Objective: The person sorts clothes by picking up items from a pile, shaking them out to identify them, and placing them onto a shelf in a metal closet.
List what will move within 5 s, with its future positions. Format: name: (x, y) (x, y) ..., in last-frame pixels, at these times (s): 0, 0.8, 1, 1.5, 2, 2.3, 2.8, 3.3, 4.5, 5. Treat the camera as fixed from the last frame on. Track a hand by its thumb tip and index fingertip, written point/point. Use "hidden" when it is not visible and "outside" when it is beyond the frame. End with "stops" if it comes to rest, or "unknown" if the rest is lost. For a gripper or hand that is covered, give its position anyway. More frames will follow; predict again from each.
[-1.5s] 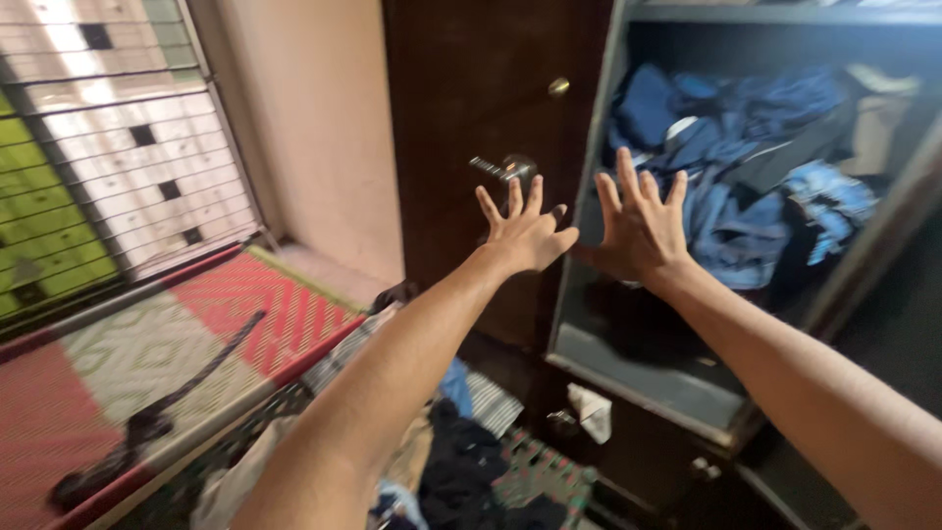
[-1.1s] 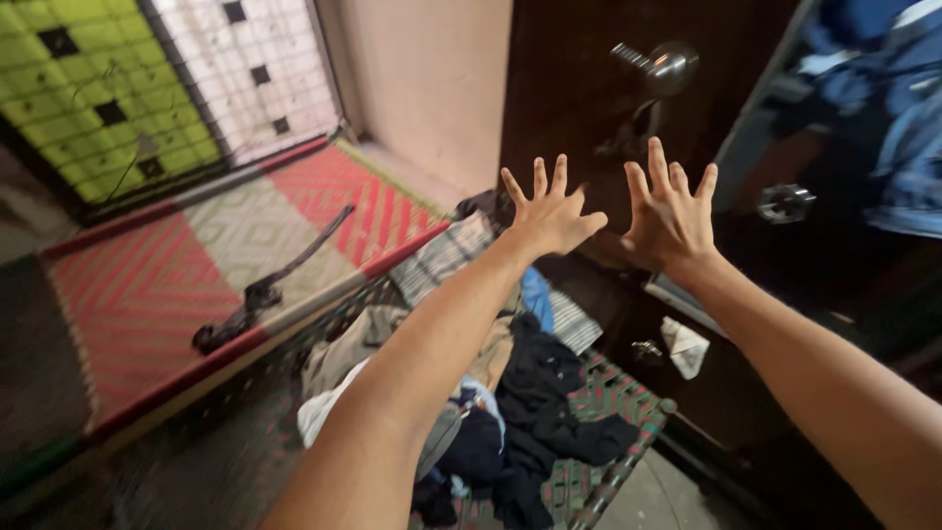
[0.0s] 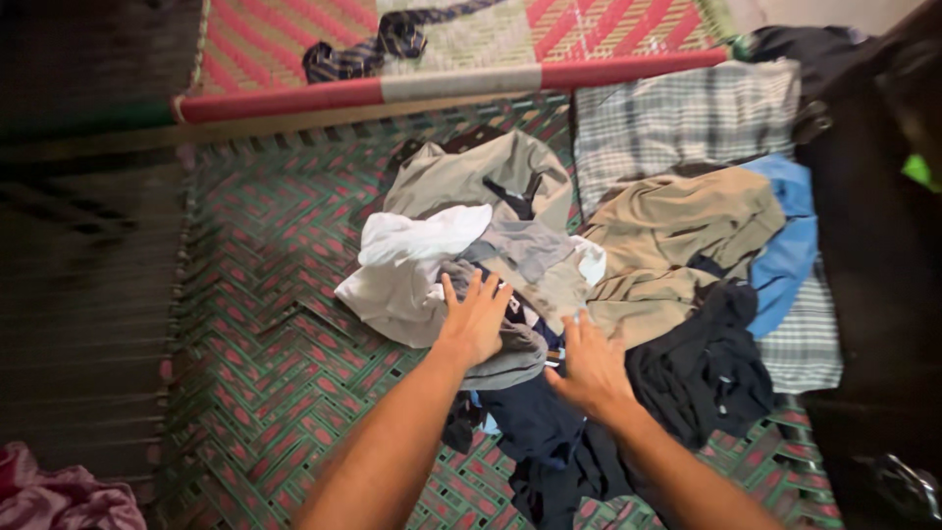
gray sweatpants: (503, 350) (463, 339) (469, 360) (510, 379) outside hidden hidden hidden hidden hidden
left hand: (493, 340)/(505, 287) (466, 371)/(468, 359) (457, 353)/(459, 346) (517, 296)/(524, 302) outside unknown
right hand: (547, 370)/(569, 314) (471, 402)/(493, 365) (476, 389)/(479, 380) (545, 423)/(551, 359) unknown

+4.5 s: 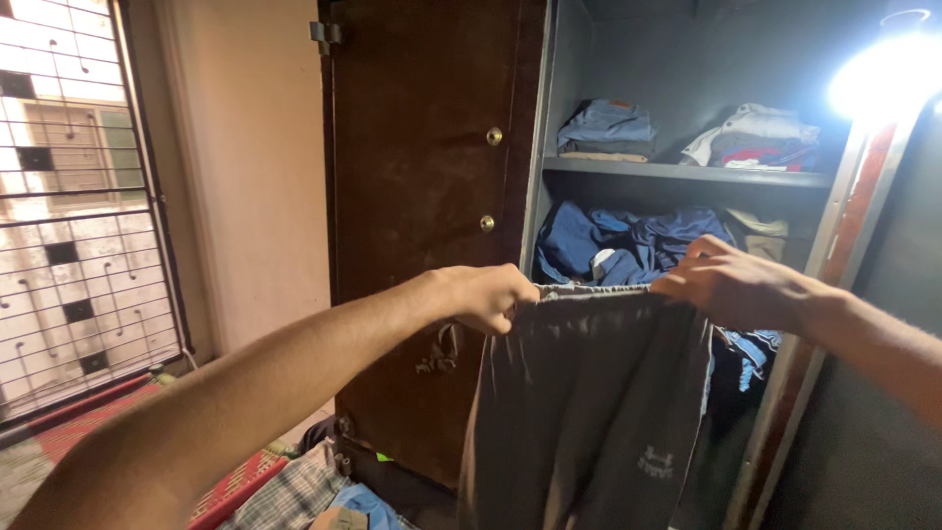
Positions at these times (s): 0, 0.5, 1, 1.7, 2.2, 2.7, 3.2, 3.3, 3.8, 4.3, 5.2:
gray sweatpants: (586, 420) (632, 444) (650, 453) (684, 426) (671, 364) (640, 386) (635, 402) (630, 396) (659, 427) (643, 427) (636, 429)
left hand: (516, 331)/(531, 323) (524, 354)/(541, 326) (556, 342)/(574, 318) (576, 321)/(593, 312) (582, 298)/(580, 282) (543, 293)/(579, 251) (560, 247)/(575, 266) (558, 258)/(566, 273) (554, 308)/(573, 305) (547, 327)/(569, 314) (546, 323)/(553, 324)
right hand: (687, 300)/(643, 288) (729, 353)/(711, 334) (764, 373)/(749, 356) (813, 365)/(823, 351) (813, 308)/(803, 290) (779, 318)/(771, 293) (750, 264)/(740, 277) (744, 264)/(735, 281) (742, 325)/(737, 318) (753, 355)/(753, 340) (727, 382)/(721, 363)

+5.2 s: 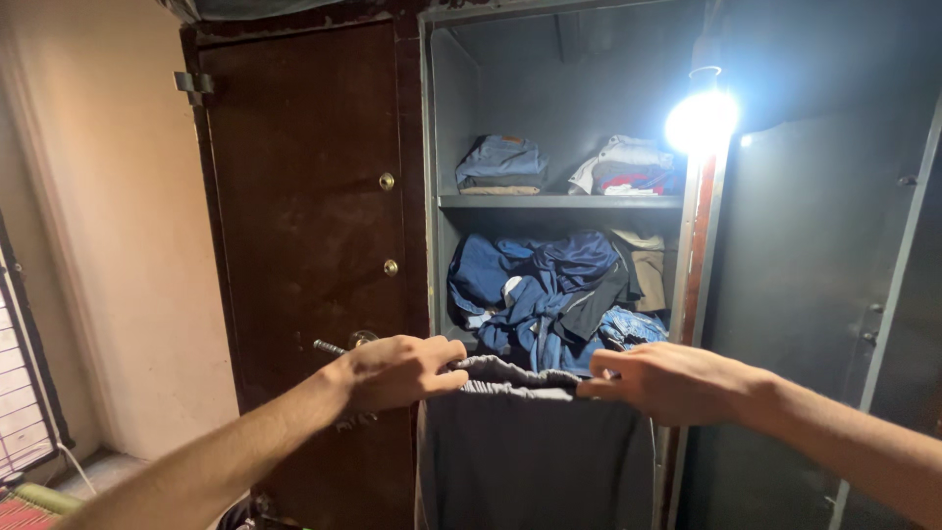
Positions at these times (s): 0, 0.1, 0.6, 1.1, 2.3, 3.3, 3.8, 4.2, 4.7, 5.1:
gray sweatpants: (536, 464) (540, 461) (542, 450) (560, 436) (549, 389) (530, 414) (522, 422) (508, 423) stops
left hand: (440, 369)/(446, 370) (441, 370)/(454, 365) (399, 364)/(402, 366) (443, 356)/(442, 342) (435, 295)/(449, 242) (411, 275)/(439, 295) (421, 307)/(418, 321) (424, 299)/(428, 311) (426, 334)/(411, 297) (414, 323)/(426, 307)
right hand: (612, 400)/(607, 381) (622, 382)/(580, 377) (641, 385)/(656, 370) (660, 335)/(625, 334) (646, 301)/(638, 292) (612, 256)/(603, 276) (638, 322)/(610, 301) (613, 305)/(605, 323) (608, 314)/(612, 294) (606, 310)/(600, 283)

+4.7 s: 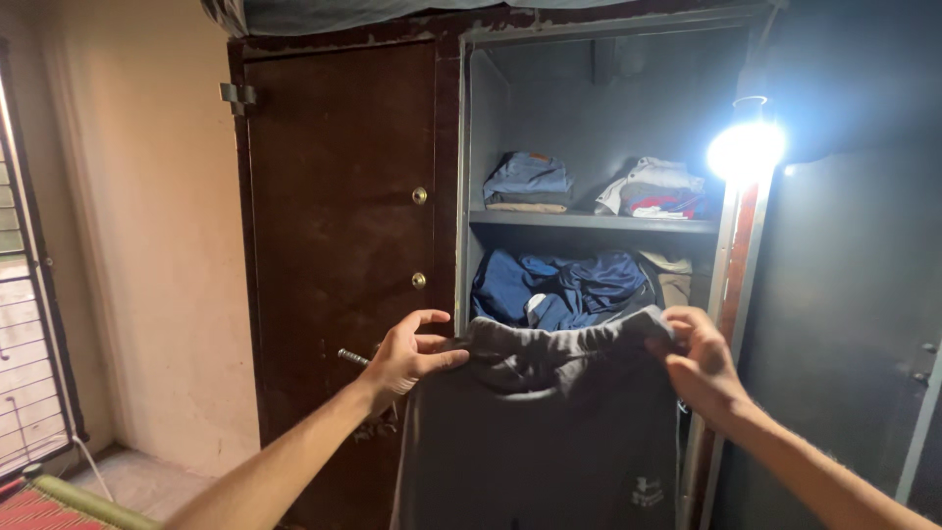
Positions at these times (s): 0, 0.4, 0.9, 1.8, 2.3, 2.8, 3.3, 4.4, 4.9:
gray sweatpants: (545, 442) (547, 449) (579, 412) (597, 401) (573, 430) (569, 431) (558, 432) (631, 478) (633, 488)
left hand: (463, 357)/(446, 317) (449, 345)/(461, 328) (492, 304)/(495, 338) (510, 294)/(514, 310) (563, 303)/(563, 335) (568, 300)/(566, 316) (523, 296)/(516, 343) (599, 406)/(622, 369) (607, 414)/(624, 377)
right hand: (649, 345)/(653, 324) (648, 342)/(643, 312) (671, 312)/(663, 319) (689, 293)/(680, 299) (563, 324)/(574, 321) (608, 330)/(606, 314) (604, 379)/(607, 386) (686, 418)/(658, 395) (693, 426)/(675, 401)

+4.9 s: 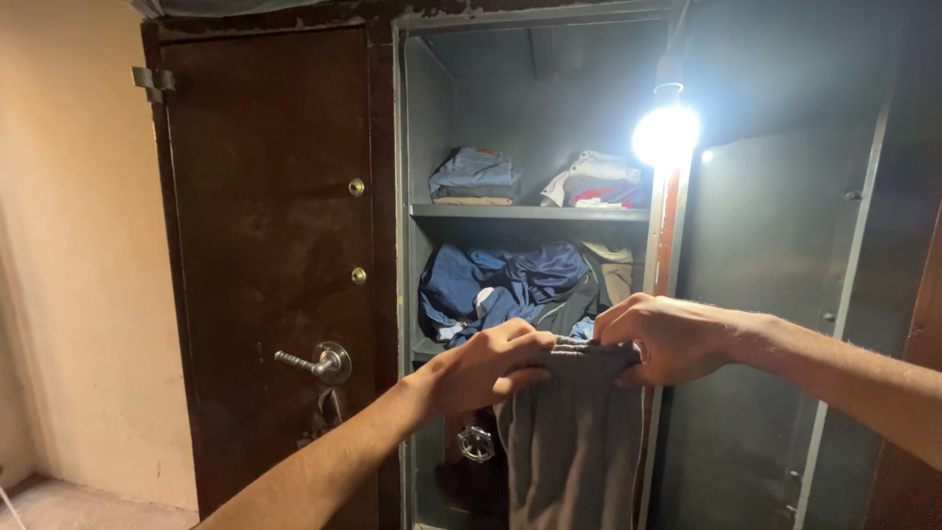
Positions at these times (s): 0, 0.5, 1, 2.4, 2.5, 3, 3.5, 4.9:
gray sweatpants: (571, 449) (556, 451) (565, 419) (526, 407) (515, 403) (503, 413) (492, 414) (503, 366)
left hand: (545, 381)/(559, 343) (506, 360)/(539, 338) (514, 314)/(529, 264) (493, 243)/(506, 264) (478, 231)/(493, 247) (427, 271)/(432, 267) (405, 260)/(404, 272) (389, 266)/(419, 273)
right hand: (624, 385)/(608, 364) (606, 361)/(589, 340) (592, 302)/(586, 268) (565, 392)/(556, 384) (566, 468)/(554, 448) (569, 432)/(587, 442) (562, 420)/(570, 417) (572, 368)/(565, 355)

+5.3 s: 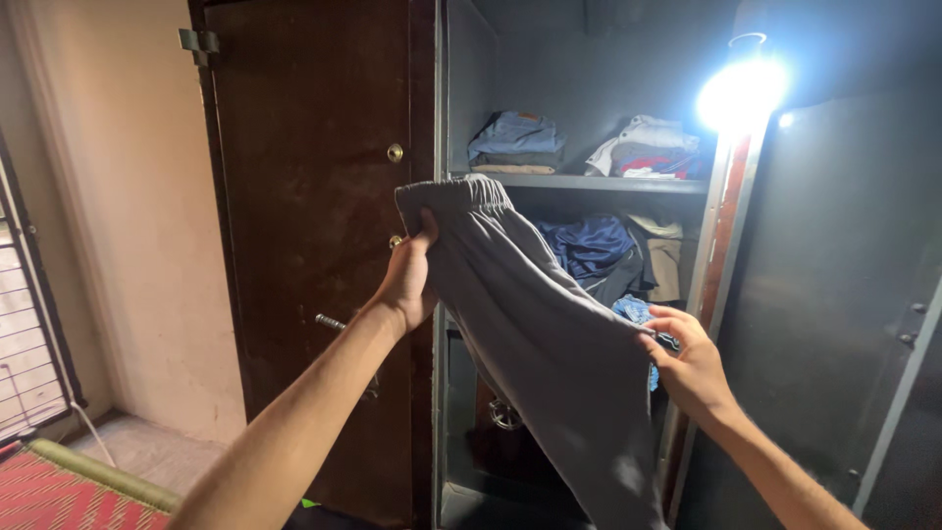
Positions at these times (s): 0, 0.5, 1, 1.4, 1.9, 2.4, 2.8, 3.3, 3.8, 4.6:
gray sweatpants: (567, 361) (570, 376) (527, 378) (482, 364) (484, 378) (483, 398) (457, 372) (493, 408) (505, 398) (554, 452)
left hand: (426, 208)/(464, 223) (436, 227)/(454, 234) (470, 198)/(492, 204) (388, 207)/(413, 213) (381, 210)/(396, 213) (367, 217)/(374, 217) (329, 212)/(356, 209) (339, 271)/(341, 266) (321, 300)/(354, 286) (295, 396)/(317, 365)
right hand: (640, 335)/(644, 328) (656, 354)/(653, 347) (479, 434)/(466, 425) (515, 434)/(509, 413) (550, 427)/(532, 431) (558, 434)/(557, 440) (569, 446)/(528, 442) (613, 417)/(601, 413) (670, 434)/(620, 415) (692, 440)/(656, 420)

